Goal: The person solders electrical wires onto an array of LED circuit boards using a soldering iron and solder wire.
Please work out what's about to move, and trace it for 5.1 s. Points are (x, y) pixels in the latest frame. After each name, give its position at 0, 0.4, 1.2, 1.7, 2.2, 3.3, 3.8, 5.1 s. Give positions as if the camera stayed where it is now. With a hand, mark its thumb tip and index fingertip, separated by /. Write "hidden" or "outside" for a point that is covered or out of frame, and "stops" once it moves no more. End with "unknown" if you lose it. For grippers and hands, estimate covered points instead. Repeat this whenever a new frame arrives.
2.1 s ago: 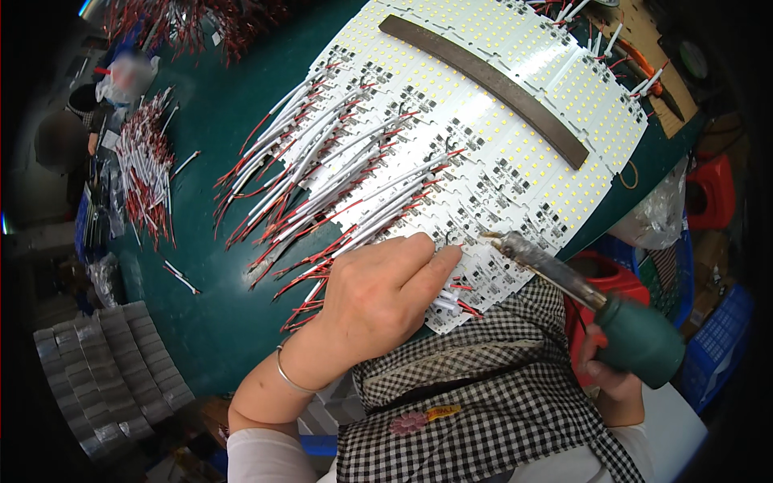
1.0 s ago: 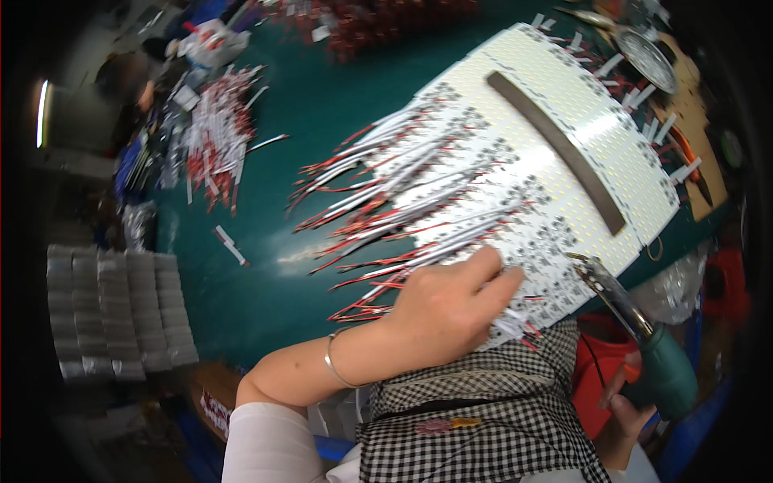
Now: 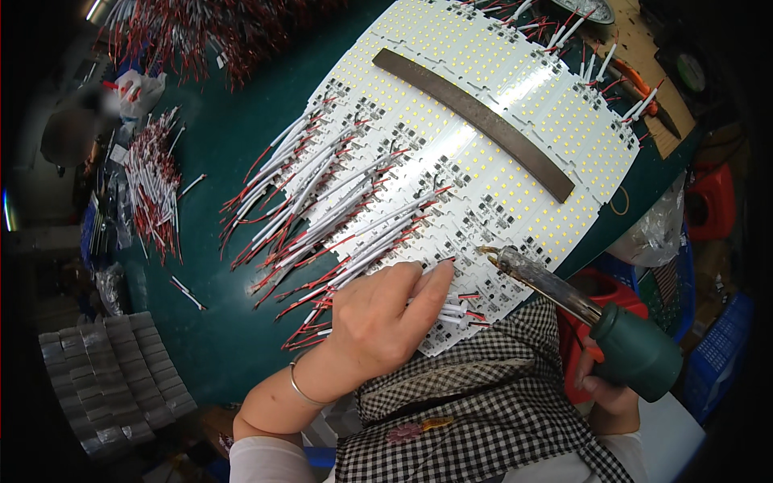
green soldering gun: (612, 330) (599, 332) (581, 329) (616, 333) (591, 343) (657, 330) (617, 328) (604, 321)
small bunch of white-sleeved wires: (447, 310) (447, 315) (452, 316) (442, 311) (441, 323) (419, 312) (440, 292) (445, 296)
left hand: (410, 297)/(446, 264) (424, 294)/(441, 260) (425, 292)/(442, 259) (417, 295)/(445, 256) (427, 301)/(449, 266) (409, 282)/(435, 240) (419, 279)/(456, 233) (412, 285)/(456, 245)
right hand: (576, 377)/(579, 364) (571, 371)/(578, 345) (562, 368)/(569, 337) (578, 378)/(587, 353) (576, 371)/(564, 356) (595, 381)/(616, 338) (583, 375)/(586, 362) (578, 373)/(590, 322)

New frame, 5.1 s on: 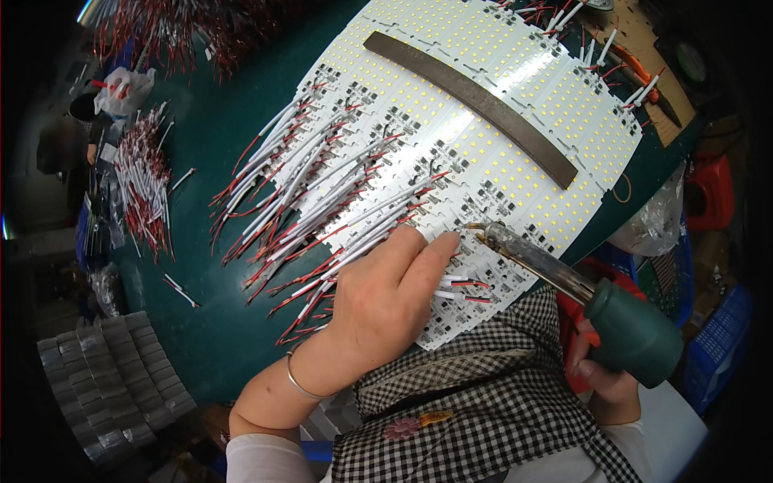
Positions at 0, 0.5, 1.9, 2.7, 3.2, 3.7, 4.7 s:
green soldering gun: (606, 312) (590, 313) (592, 336) (670, 322) (631, 314) (619, 315) (599, 302)
small bunch of white-sleeved wires: (444, 287) (445, 291) (451, 299) (415, 275) (440, 265) (448, 280) (451, 280)
left hand: (410, 276)/(455, 234) (412, 275)/(455, 235) (415, 287)/(461, 244) (398, 266)/(441, 207) (416, 249)/(463, 197) (412, 270)/(461, 227) (426, 259)/(462, 223)
right hand: (580, 365)/(592, 313) (574, 356)/(580, 316) (568, 370)/(576, 351) (608, 366)/(634, 322) (594, 362)/(595, 351) (588, 360)/(587, 343) (594, 349)/(594, 311)

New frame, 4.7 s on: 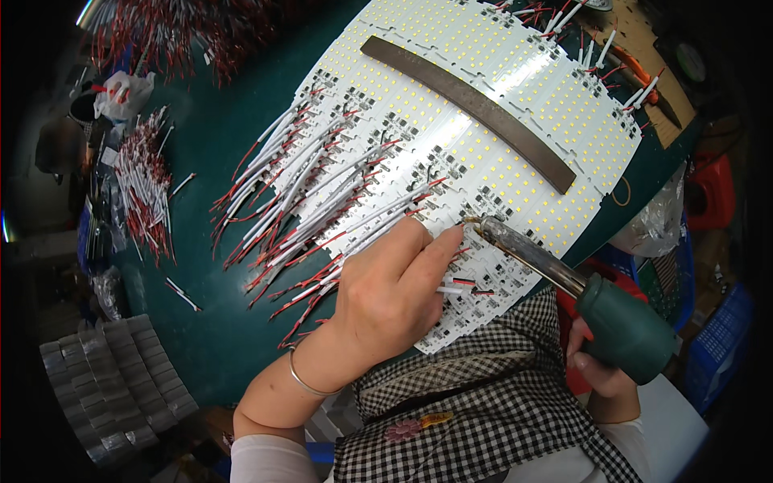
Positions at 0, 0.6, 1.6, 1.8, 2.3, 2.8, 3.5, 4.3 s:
green soldering gun: (598, 304) (625, 302) (593, 335) (617, 328) (660, 321) (642, 304) (630, 295) (607, 297)
small bunch of white-sleeved wires: (448, 285) (449, 284) (457, 285) (458, 285) (408, 263) (459, 256) (470, 244) (468, 250)
left hand: (424, 264)/(459, 228) (418, 266)/(461, 228) (419, 276)/(468, 236) (421, 278)/(467, 236) (415, 240)/(428, 208) (423, 253)/(466, 220) (418, 247)/(470, 215) (426, 246)/(477, 214)
right hand: (593, 351)/(593, 314) (591, 364)/(596, 306) (567, 363)/(578, 336) (578, 364)/(582, 352) (604, 374)/(623, 320) (602, 363)/(616, 301) (594, 355)/(603, 295) (593, 350)/(598, 303)

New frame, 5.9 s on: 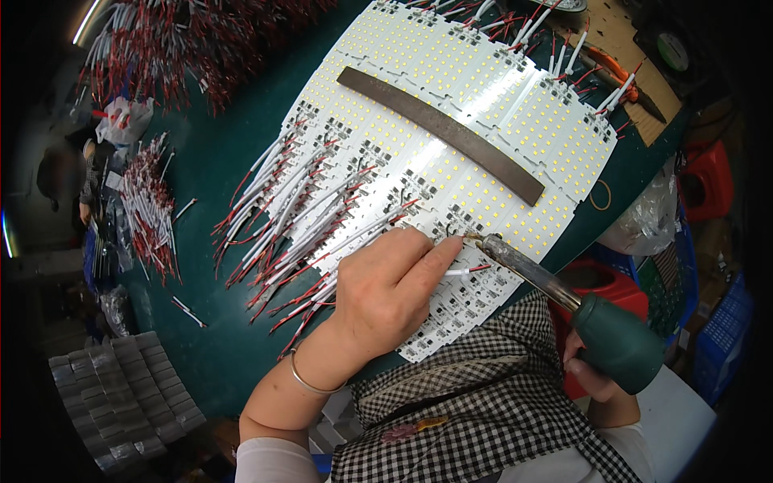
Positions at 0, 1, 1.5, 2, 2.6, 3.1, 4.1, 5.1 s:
green soldering gun: (591, 319) (666, 330) (572, 363) (560, 359) (560, 357) (553, 352) (560, 343) (538, 354)
small bunch of white-sleeved wires: (452, 273) (438, 287) (371, 342) (375, 334) (374, 339) (377, 337) (379, 341) (382, 342)
left hand: (419, 265)/(458, 240) (402, 296)/(440, 263) (373, 358)/(394, 337) (373, 354)/(396, 337) (373, 349)/(395, 334) stops
right hand: (572, 354)/(571, 339) (620, 351)/(643, 324) (546, 396)/(551, 377) (540, 395)/(542, 384) (537, 398)/(540, 389) (534, 387)/(536, 376) (544, 369)/(540, 358) (530, 384)/(533, 377)

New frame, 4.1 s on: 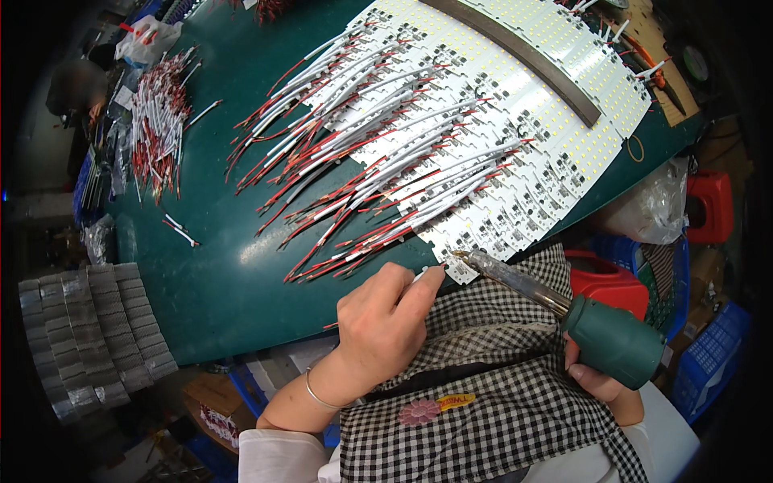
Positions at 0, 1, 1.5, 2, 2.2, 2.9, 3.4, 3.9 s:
green soldering gun: (583, 320) (570, 322) (601, 329) (576, 332) (572, 336) (613, 319) hidden hidden
left hand: (400, 291)/(435, 271) (404, 291)/(439, 267) (405, 287)/(438, 266) (419, 280)/(444, 271) (419, 282)/(443, 273) (417, 285)/(450, 272) (367, 315)/(364, 299) (186, 183)/(177, 168)
right hand: (566, 347)/(560, 337) (560, 356)/(564, 347) (580, 372)/(588, 330) (560, 369)/(567, 363) (561, 365)/(566, 362) (577, 367)/(584, 337) (714, 114)/(698, 79) (702, 90)/(698, 67)

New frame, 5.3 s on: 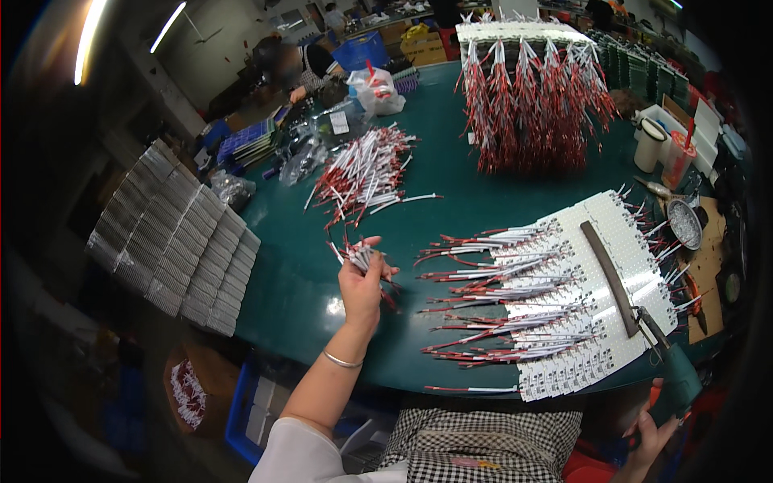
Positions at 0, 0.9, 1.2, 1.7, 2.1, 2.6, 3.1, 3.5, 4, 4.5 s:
green soldering gun: (673, 360) (658, 398) (610, 455) (584, 463) (578, 459) (593, 463) (591, 474) (570, 481) (605, 477) (620, 460)
thick bunch of white-sleeved wires: (361, 257) (432, 305) (486, 412) (493, 418) (494, 418) (494, 418) (495, 414) (493, 417) (494, 418) (485, 394)
left hand: (377, 248)/(377, 239) (453, 307)/(460, 288) (478, 402)/(519, 384) (480, 410)/(525, 386) (487, 410)/(526, 386) (490, 407)/(524, 385) (489, 405)/(525, 387) (491, 409)/(522, 390) (495, 414)/(523, 389) (508, 392)/(520, 363)
right hand: (646, 413)/(664, 378) (623, 449)/(648, 411) outside/(598, 463) outside/(566, 478) outside/(561, 471) outside/(568, 472) outside/(585, 471) outside outside/(579, 478) outside/(598, 461)

